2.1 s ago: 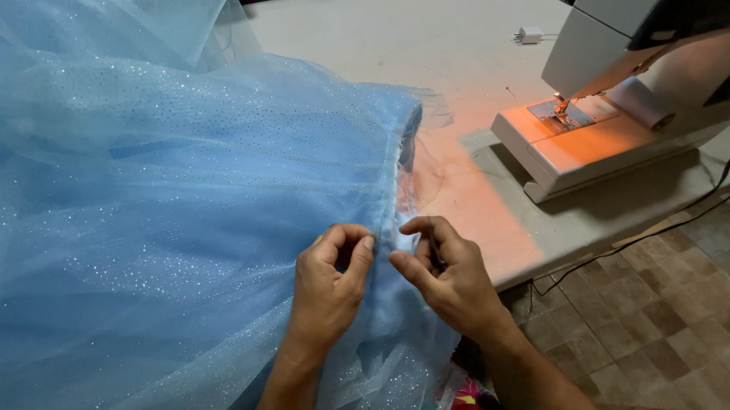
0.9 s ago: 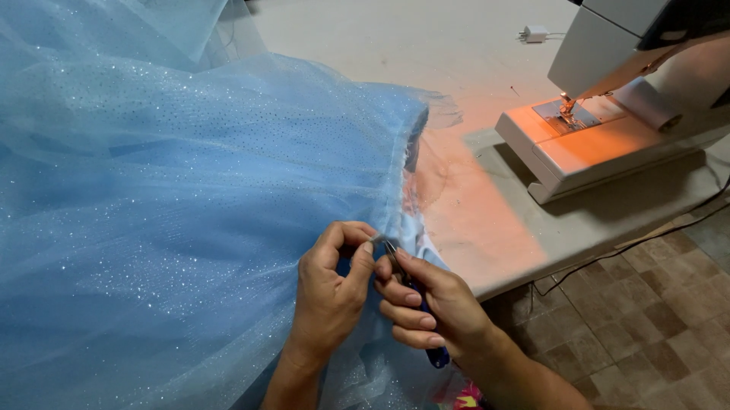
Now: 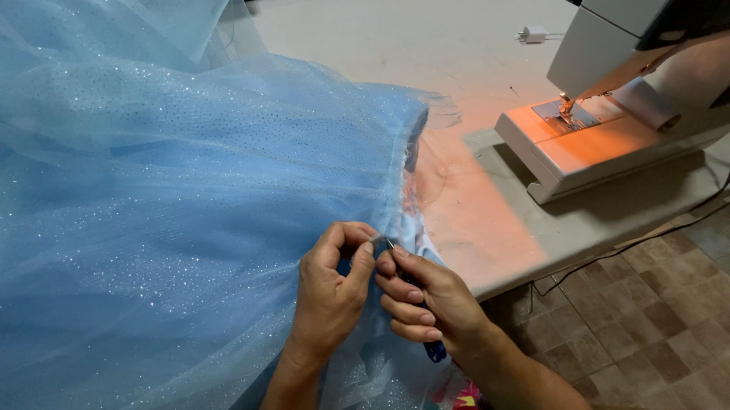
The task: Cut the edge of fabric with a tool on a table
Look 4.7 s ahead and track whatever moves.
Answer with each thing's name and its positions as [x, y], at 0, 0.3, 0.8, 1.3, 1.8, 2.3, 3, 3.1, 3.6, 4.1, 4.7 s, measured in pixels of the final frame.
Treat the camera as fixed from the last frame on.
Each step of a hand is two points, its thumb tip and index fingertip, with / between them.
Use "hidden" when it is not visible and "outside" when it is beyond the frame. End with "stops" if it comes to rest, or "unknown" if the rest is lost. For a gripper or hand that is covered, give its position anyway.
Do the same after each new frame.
blue glittery tulle dress: [221, 211] [221, 211] [221, 212] [221, 212] [220, 211] [218, 213] [219, 200] [214, 203] [221, 205] [248, 189] [261, 177]
blue-handled thread snips: [412, 290] [416, 289] [411, 291] [410, 290] [417, 288] [432, 239] [445, 238] [442, 245] [442, 257] [461, 248] [457, 249]
left hand: [368, 241]/[373, 248] [367, 244]/[370, 251] [364, 241]/[369, 250] [365, 243]/[370, 249] [365, 239]/[370, 246] [362, 241]/[367, 247] [219, 230]/[118, 179] [189, 261]/[94, 238] [167, 313]/[77, 306] [403, 245]/[393, 254] [420, 238]/[396, 248]
right hand: [394, 246]/[389, 269] [399, 241]/[390, 262] [395, 242]/[385, 264] [395, 242]/[389, 262] [405, 240]/[397, 263] [400, 233]/[406, 240] [414, 243]/[417, 243] [412, 249]/[415, 250] [413, 263]/[415, 259] [434, 247]/[426, 243] [431, 250]/[422, 243]

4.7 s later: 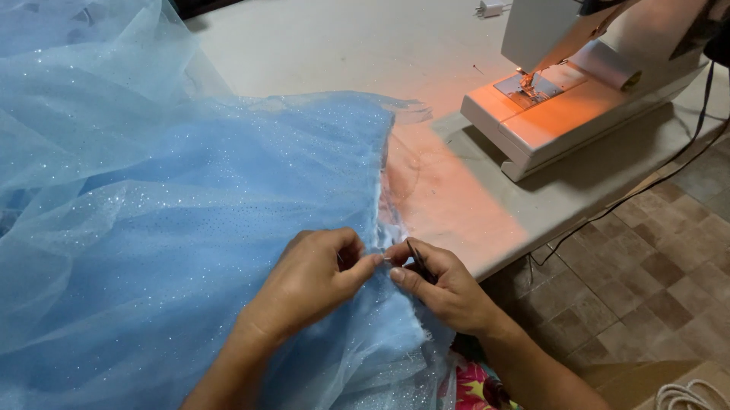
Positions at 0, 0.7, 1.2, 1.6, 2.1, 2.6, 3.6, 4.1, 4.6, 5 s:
blue glittery tulle dress: [196, 228] [185, 232] [202, 222] [213, 215] [223, 208] stops
blue-handled thread snips: [421, 265] [410, 311] stops
left hand: [379, 261]/[355, 275] [356, 271]/[351, 279] [359, 276]/[355, 279] [361, 274]/[357, 277] [364, 274]/[360, 277] [365, 273]/[362, 277] [366, 277]/[358, 281] [363, 279]/[359, 282] stops
right hand: [394, 272]/[384, 263] [392, 274]/[362, 298] [378, 284]/[368, 315] [380, 282]/[370, 311] [381, 282]/[371, 308] [381, 281]/[372, 306] [383, 282]/[374, 305] [380, 286]/[371, 310] [382, 281]/[371, 305] [379, 285]/[371, 311]

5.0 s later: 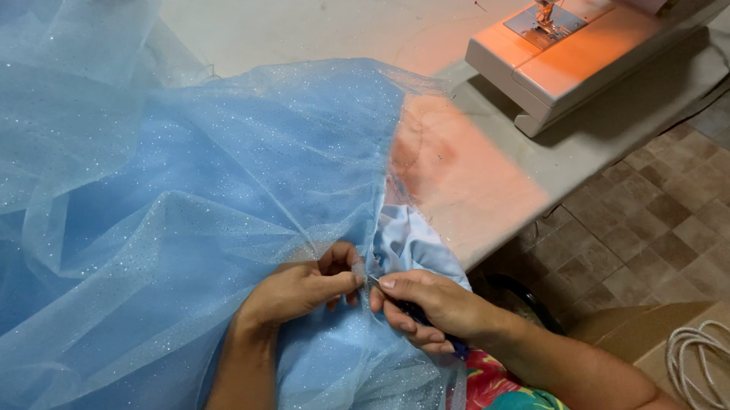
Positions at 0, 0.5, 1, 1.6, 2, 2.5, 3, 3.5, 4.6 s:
right hand: [382, 281]/[375, 310] [381, 279]/[374, 308] [379, 278]/[376, 307] [382, 276]/[376, 303] [385, 282]/[378, 310] [403, 275]/[380, 297] [385, 287]/[379, 319] [375, 281]/[370, 317] [379, 275]/[373, 309]

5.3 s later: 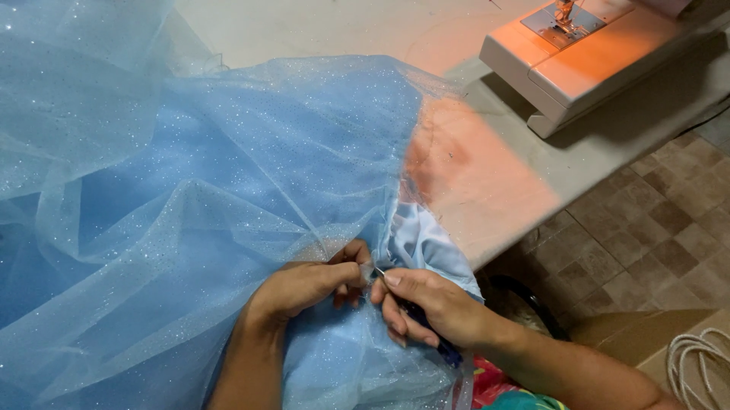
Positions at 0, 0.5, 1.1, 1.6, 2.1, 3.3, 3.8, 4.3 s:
blue glittery tulle dress: [208, 206] [209, 206] [209, 204] [210, 204] [209, 205] [192, 210] [187, 217] [217, 212]
blue-handled thread snips: [416, 313] [418, 314] [417, 312] [417, 310] [418, 311] [423, 259] [437, 260] [487, 249]
left hand: [363, 277]/[363, 278] [364, 280]/[363, 283] [362, 278]/[362, 281] [362, 279]/[363, 280] [363, 278]/[362, 279] [371, 266]/[365, 273] [402, 242]/[385, 257] [430, 238]/[425, 255]
right hand: [386, 274]/[374, 309] [387, 274]/[373, 310] [387, 269]/[376, 306] [386, 268]/[376, 303] [386, 268]/[375, 305] [381, 275]/[391, 243] [405, 259]/[400, 242] [453, 250]/[448, 233]

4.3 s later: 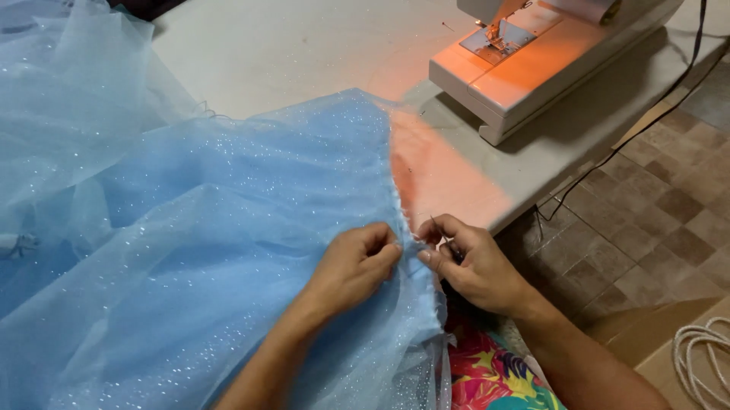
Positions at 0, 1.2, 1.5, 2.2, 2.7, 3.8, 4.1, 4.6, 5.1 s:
blue glittery tulle dress: [201, 237] [245, 220] stops
blue-handled thread snips: [452, 249] [452, 300] stops
right hand: [421, 253]/[416, 238] [426, 268]/[413, 292] [427, 268]/[413, 290] [428, 269]/[413, 292] [426, 266]/[414, 292] [424, 265]/[406, 288] stops

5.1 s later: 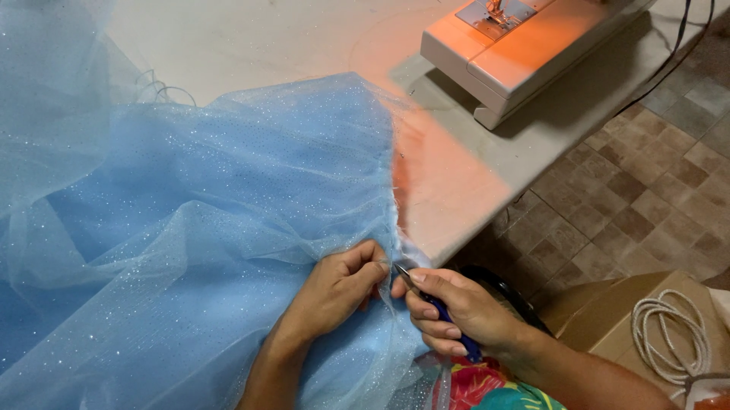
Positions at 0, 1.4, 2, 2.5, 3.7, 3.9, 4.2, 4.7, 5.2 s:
blue glittery tulle dress: [198, 233] [200, 233] [201, 233] [200, 236] [200, 237] [201, 238] [200, 238] [200, 242] [183, 245]
blue-handled thread snips: [439, 310] [430, 308] [432, 306] [428, 307] [429, 304] [431, 302] [429, 312] [429, 308] [422, 305]
left hand: [384, 264]/[376, 284] [375, 265]/[372, 278] [372, 254]/[360, 274] [371, 256]/[363, 274] [373, 258]/[362, 277] [371, 255]/[364, 275] [368, 254]/[364, 274] [369, 257]/[365, 277] [395, 253]/[371, 246]
right hand: [412, 272]/[397, 296] [409, 268]/[390, 287] [412, 265]/[393, 282] [405, 264]/[384, 284] [406, 262]/[389, 279] [412, 259]/[393, 277] [408, 268]/[384, 288] [409, 262]/[387, 282] [401, 255]/[403, 285]

